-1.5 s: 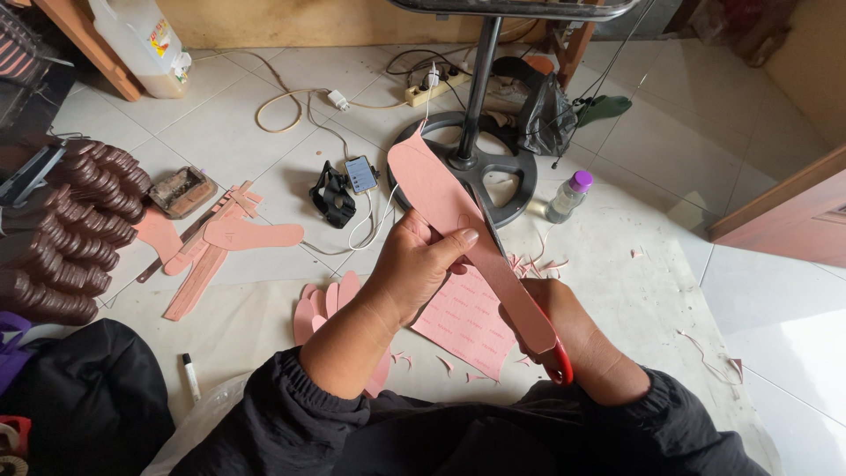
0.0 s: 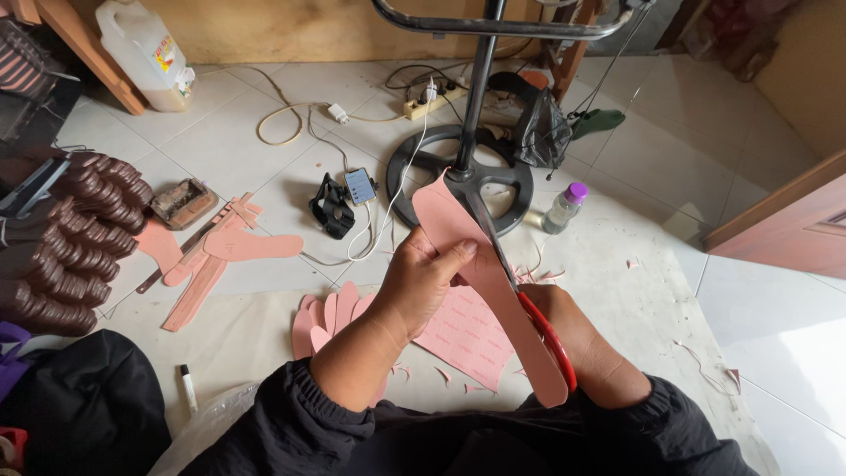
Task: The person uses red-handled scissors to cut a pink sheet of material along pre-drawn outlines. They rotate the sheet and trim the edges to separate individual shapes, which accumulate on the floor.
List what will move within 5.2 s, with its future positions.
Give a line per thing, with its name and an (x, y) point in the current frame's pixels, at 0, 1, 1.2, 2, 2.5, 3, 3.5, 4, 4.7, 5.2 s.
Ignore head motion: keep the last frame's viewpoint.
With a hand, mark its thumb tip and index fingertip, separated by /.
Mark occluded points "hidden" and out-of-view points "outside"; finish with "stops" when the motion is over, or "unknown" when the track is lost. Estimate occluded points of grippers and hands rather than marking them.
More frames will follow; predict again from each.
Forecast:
pink insole-shaped cutout: (489, 280) (479, 317) (482, 317) (483, 319) (482, 318) (483, 315) (484, 315) (486, 323) stops
left hand: (470, 244)/(470, 234) (467, 247)/(472, 260) (468, 245)/(477, 254) (470, 248)/(475, 257) (469, 247)/(474, 257) (465, 246)/(471, 260) (465, 245)/(470, 257) (472, 245)/(478, 255) (479, 255)/(494, 251) (479, 253)/(484, 264)
right hand: (504, 319)/(508, 322) (495, 331)/(490, 327) (496, 327)/(492, 326) (494, 327)/(492, 320) (491, 327)/(489, 317) (499, 320)/(497, 327) (499, 318)/(498, 331) (498, 321)/(495, 324) (494, 325)/(494, 311) (505, 317)/(504, 327)

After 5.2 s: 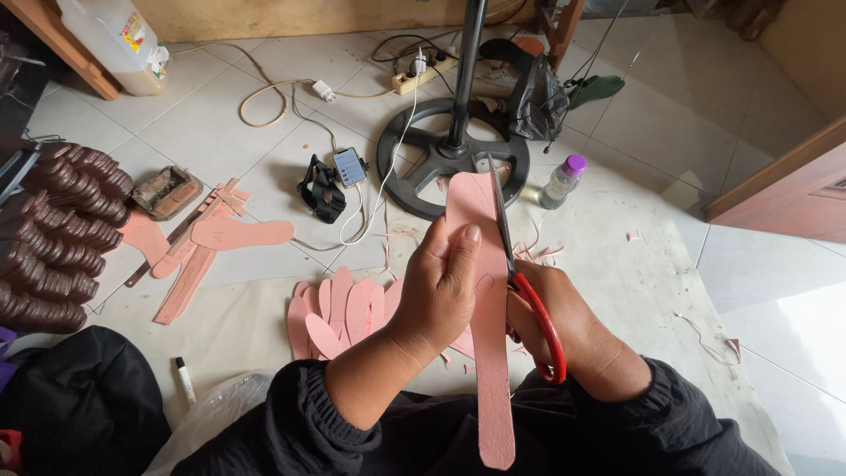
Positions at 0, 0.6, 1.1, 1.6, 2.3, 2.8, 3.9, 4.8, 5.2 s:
red-handled scissors: (513, 272) (514, 269) (524, 271) (523, 270) (535, 264) (532, 264) (558, 251) (517, 271) (516, 269)
pink insole-shaped cutout: (488, 308) (486, 308) (493, 321) (492, 320) (496, 327) (495, 327) (478, 338) (450, 287) (466, 279)
left hand: (474, 233)/(480, 245) (472, 230)/(478, 243) (493, 245)/(502, 248) (489, 244)/(492, 257) (503, 254)/(515, 256) (500, 255)/(503, 269) (501, 278)/(504, 283) (476, 226)/(480, 229) (481, 231)/(490, 227)
right hand: (504, 299)/(503, 309) (510, 294)/(510, 309) (514, 285)/(516, 296) (511, 282)/(511, 301) (523, 283)/(523, 290) (521, 281)/(522, 302) (534, 273)/(519, 276) (500, 300)/(511, 302) (499, 298)/(511, 297)

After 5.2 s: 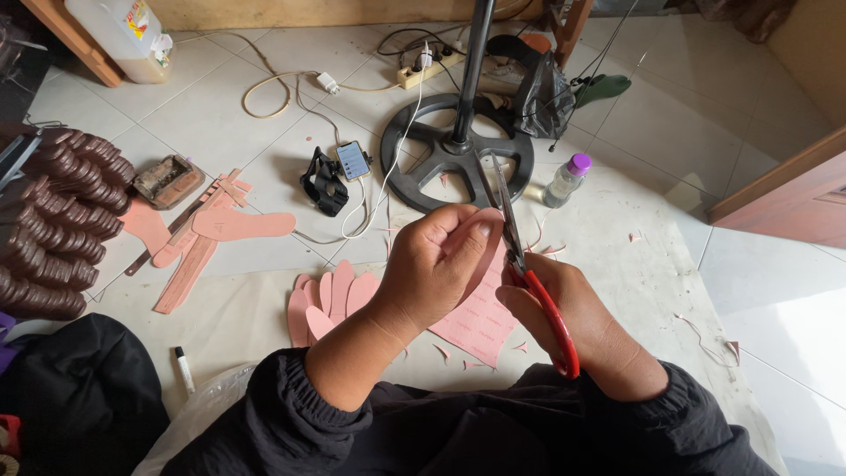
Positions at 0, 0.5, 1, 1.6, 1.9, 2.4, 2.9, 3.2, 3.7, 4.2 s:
red-handled scissors: (520, 266) (522, 267) (546, 250) (557, 243) (556, 244) (525, 256) (523, 262) stops
pink insole-shaped cutout: (469, 275) (467, 275) (425, 293) (469, 296) (490, 293) (491, 272) (492, 276) (493, 276) (493, 281) (486, 275)
left hand: (486, 227)/(495, 223) (485, 228)/(492, 227) (437, 188)/(449, 216) (495, 234)/(486, 222) (497, 247)/(493, 231) (470, 207)/(470, 192) (479, 213)/(479, 193) (482, 213)/(479, 194) (480, 212)/(478, 196) (477, 219)/(474, 200)
right hand: (502, 295)/(513, 294) (509, 295)/(519, 297) (508, 277)/(505, 280) (503, 267)/(518, 257) (508, 255)/(524, 245) (505, 286)/(503, 273) (511, 296)/(508, 290) (514, 293)/(517, 285) (512, 294)/(511, 294) (513, 303)/(516, 296)

